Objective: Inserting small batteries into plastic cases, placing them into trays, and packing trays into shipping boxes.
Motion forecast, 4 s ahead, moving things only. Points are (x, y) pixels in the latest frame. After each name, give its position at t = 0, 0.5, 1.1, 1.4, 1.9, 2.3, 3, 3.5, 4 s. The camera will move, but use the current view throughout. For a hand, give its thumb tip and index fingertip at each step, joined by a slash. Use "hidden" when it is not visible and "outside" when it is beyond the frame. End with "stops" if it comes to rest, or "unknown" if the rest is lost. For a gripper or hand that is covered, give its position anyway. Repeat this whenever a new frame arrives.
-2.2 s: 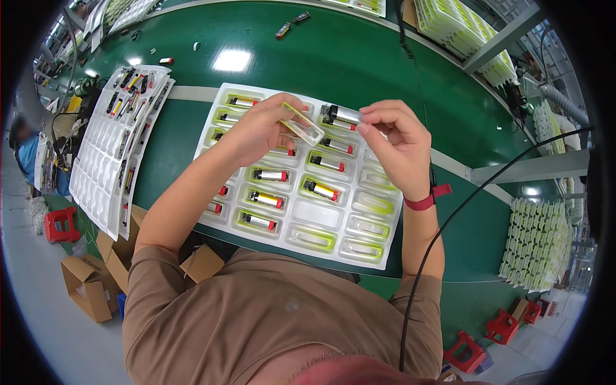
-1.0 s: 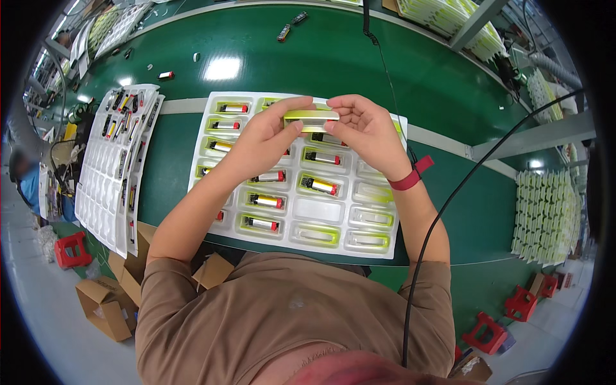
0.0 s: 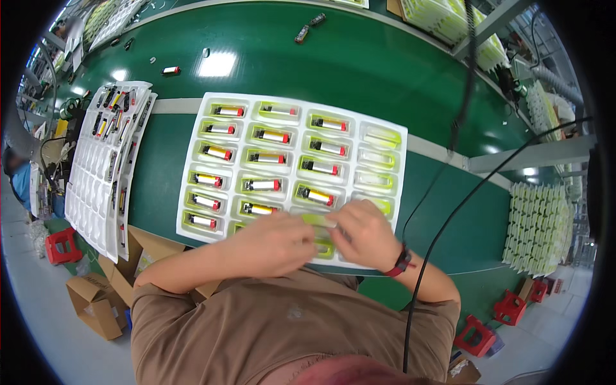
small red-capped battery: (315, 192) (317, 220) stops
yellow-green plastic case: (322, 250) (316, 245) (265, 112) (269, 102) (274, 102) (284, 99) (271, 101) (290, 99) (291, 99)
small red-capped battery: (302, 34) (302, 34) (327, 56) (325, 100) (323, 87) (319, 89) (314, 95) (295, 99) (294, 99)
left hand: (300, 254)/(306, 245) (304, 245)/(306, 236) (270, 116)/(279, 89) (276, 100)/(289, 71) (273, 112)/(289, 68) (283, 122)/(291, 73) (261, 95)/(269, 84) (264, 76)/(301, 85) (274, 82)/(301, 85)
right hand: (334, 226)/(331, 215) (312, 48)/(314, 40) (335, 63)/(332, 53) (354, 95)/(344, 84) (348, 103)/(345, 80) (341, 100)/(343, 77) (334, 107)/(336, 90) (319, 105)/(319, 93) (319, 107)/(315, 98)

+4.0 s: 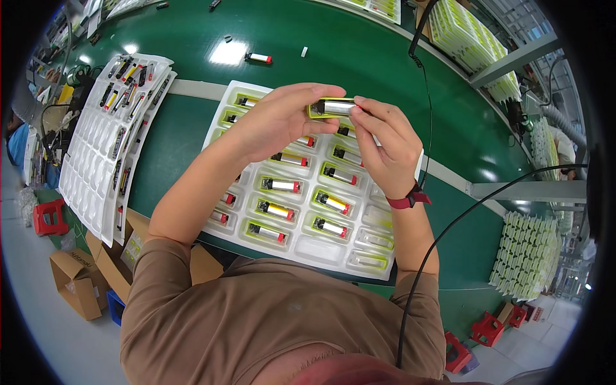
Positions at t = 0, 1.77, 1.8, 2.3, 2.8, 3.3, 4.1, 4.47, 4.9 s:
yellow-green plastic case: (333, 108) (316, 249) stops
small red-capped battery: (335, 108) hidden hidden (321, 249) stops
yellow-green plastic case: (399, 152) (399, 152) (399, 152) (408, 154) (416, 156) (398, 130) (373, 117) (363, 118) (378, 128)
small red-capped battery: (258, 59) (258, 59) (258, 59) (323, 74) (465, 99) (512, 156) (421, 129) (400, 131) hidden
left hand: (321, 88)/(343, 95) (313, 187)/(336, 166) (314, 186)/(337, 165) (351, 223)/(355, 213) (397, 160)/(405, 155) (376, 126)/(380, 114) (337, 90)/(359, 95) (352, 109)/(360, 102) (339, 123)/(353, 104)
right hand: (358, 120)/(358, 111) (335, 257)/(335, 250) (335, 255)/(336, 249) (312, 79)/(313, 69) (441, 95)/(440, 81) (446, 123)/(448, 109) (382, 131)/(381, 117) (377, 137)/(374, 119) (368, 136)/(373, 112)

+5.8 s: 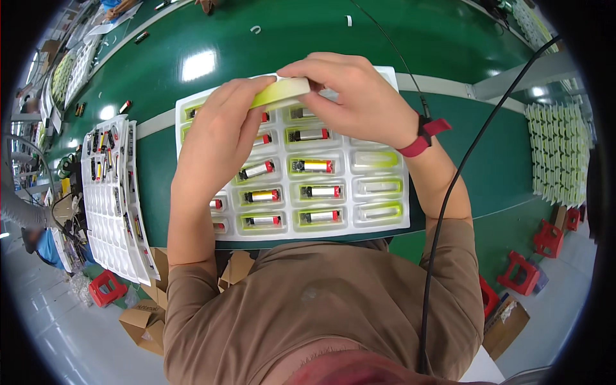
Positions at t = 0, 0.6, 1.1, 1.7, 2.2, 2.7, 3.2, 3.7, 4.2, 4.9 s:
yellow-green plastic case: (279, 91) (360, 84) hidden hidden (367, 84) stops
yellow-green plastic case: (366, 137) (366, 137) (350, 88) (80, 100) (116, 76) (242, 68) (239, 74) (255, 71) (261, 73) (377, 75)
small red-capped battery: (125, 106) (125, 106) (125, 106) (120, 113) (142, 100) (233, 65) (221, 77) (246, 72) (316, 68) (381, 74)
left hand: (256, 105)/(269, 79) (332, 126)/(345, 110) (345, 101)/(344, 93) (89, 93)/(91, 76) (124, 79)/(129, 55) (221, 70)/(246, 53) (221, 71)/(255, 53) (254, 84)/(262, 55) (248, 93)/(258, 68) (306, 137)/(319, 97)
right hand: (308, 96)/(287, 82) (378, 81)/(378, 76) (361, 51)/(364, 48) (155, 98)/(149, 95) (185, 54)/(175, 47) (307, 67)/(293, 50) (297, 80)/(270, 66) (287, 68)/(281, 45) (297, 79)/(277, 59) (396, 78)/(395, 73)

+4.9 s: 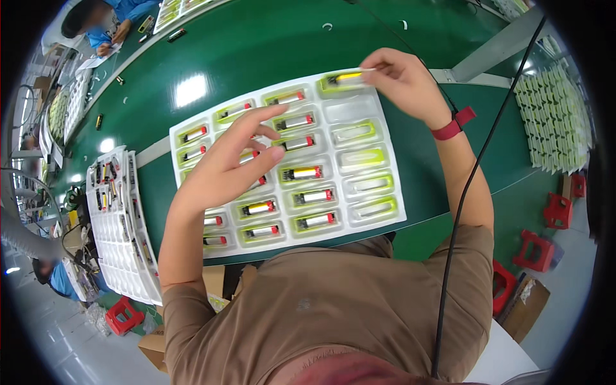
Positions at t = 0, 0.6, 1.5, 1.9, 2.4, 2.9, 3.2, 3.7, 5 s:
yellow-green plastic case: (345, 81) (337, 108) stops
small red-capped battery: (346, 79) (338, 108) stops
yellow-green plastic case: (354, 132) (355, 126) (170, 107) (201, 108) (207, 111) (213, 106) (223, 104) (351, 120) hidden
small red-capped battery: (177, 35) (177, 35) (180, 42) (198, 105) (207, 110) (267, 110) (302, 112) (352, 119) hidden
yellow-green plastic case: (362, 159) (362, 159) (362, 159) (362, 159) (362, 159) (362, 159) (362, 159) (362, 159) (169, 142)
left hand: (283, 152)/(290, 113) (329, 140)/(331, 128) (151, 110)/(164, 93) (176, 106)/(201, 92) (185, 106)/(209, 89) (206, 118)/(210, 96) (211, 116)/(211, 95) (253, 171)/(262, 145) (155, 148)/(154, 134)
right hand: (365, 79)/(364, 75) (344, 71)/(335, 62) (190, 45)/(190, 36) (228, 97)/(210, 91) (236, 107)/(211, 103) (227, 108)/(217, 92) (241, 102)/(224, 90) (365, 108)/(365, 111) (143, 130)/(137, 123)

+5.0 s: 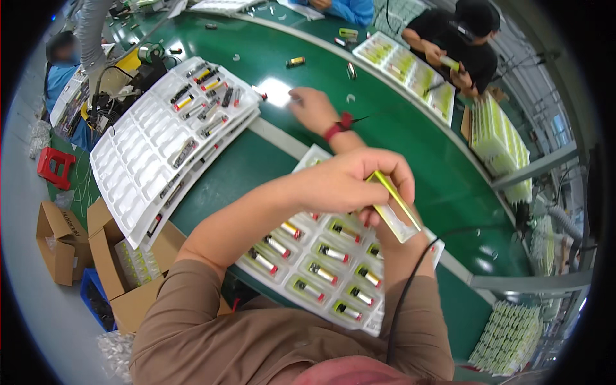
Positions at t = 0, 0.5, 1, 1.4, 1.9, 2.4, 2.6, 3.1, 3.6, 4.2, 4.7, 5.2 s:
yellow-green plastic case: (394, 205) (397, 136) (404, 190) (400, 193) (399, 194) (398, 203) (399, 207) (409, 227) (413, 290) (400, 293) stops
small red-capped battery: (296, 98) (320, 100) (412, 197) (405, 193) hidden hidden hidden hidden (413, 290) (401, 293) stops
yellow-green plastic case: (394, 312) (394, 312) (394, 312) (394, 312) (394, 312) (394, 312) (394, 312) (394, 312) (394, 312) (401, 322) (400, 201) (385, 170)
small red-capped battery: (351, 70) (351, 70) (351, 70) (351, 70) (351, 70) (351, 70) (351, 70) (351, 70) (351, 70) (351, 70) (351, 70) (415, 115)
left hand: (392, 200)/(406, 197) (375, 115)/(401, 119) (396, 158)/(408, 178) (398, 183)/(407, 182) (389, 194)/(400, 181) (379, 202)/(401, 194) (386, 206)/(402, 199) (393, 224)/(412, 213) (369, 291)/(398, 273) (387, 317)/(392, 312) (403, 205)/(411, 180) (386, 166)/(385, 137)
right hand: (293, 107)/(294, 95) (330, 111)/(330, 103) (426, 211)/(429, 202) (415, 211)/(417, 201) (407, 207)/(414, 193) (407, 217)/(413, 207) (400, 228)/(407, 217) (421, 246)/(430, 233) (418, 296)/(419, 288) (428, 292)/(430, 291) (414, 155)/(419, 145) (413, 115)/(417, 109)

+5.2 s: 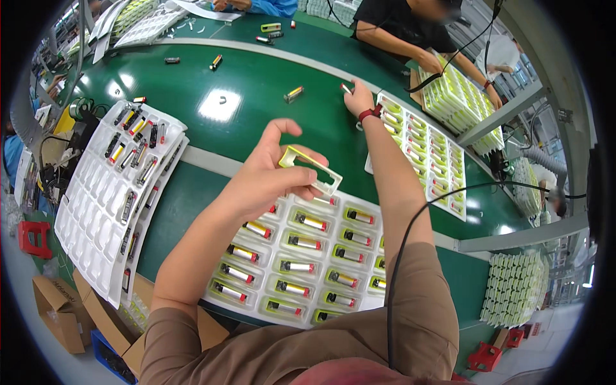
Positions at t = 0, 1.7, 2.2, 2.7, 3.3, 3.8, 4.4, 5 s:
yellow-green plastic case: (311, 170) (340, 186) (348, 195) (354, 212) (365, 197) (364, 194) (353, 207) (357, 206)
small red-capped battery: (346, 90) (338, 182) hidden hidden (358, 189) (360, 188) hidden hidden
left hand: (311, 166)/(305, 131) (337, 188)/(346, 172) (328, 192)/(342, 174) (337, 210)/(348, 188) (334, 183)/(359, 176) (339, 183)/(355, 171) (338, 206)/(351, 188) (335, 209)/(348, 181)
right hand: (347, 89)/(351, 81) (359, 186)/(365, 172) (367, 208)/(371, 195) (365, 226)/(377, 210) (376, 205)/(378, 194) (373, 200)/(370, 186) (349, 213)/(355, 200) (349, 213)/(353, 193)

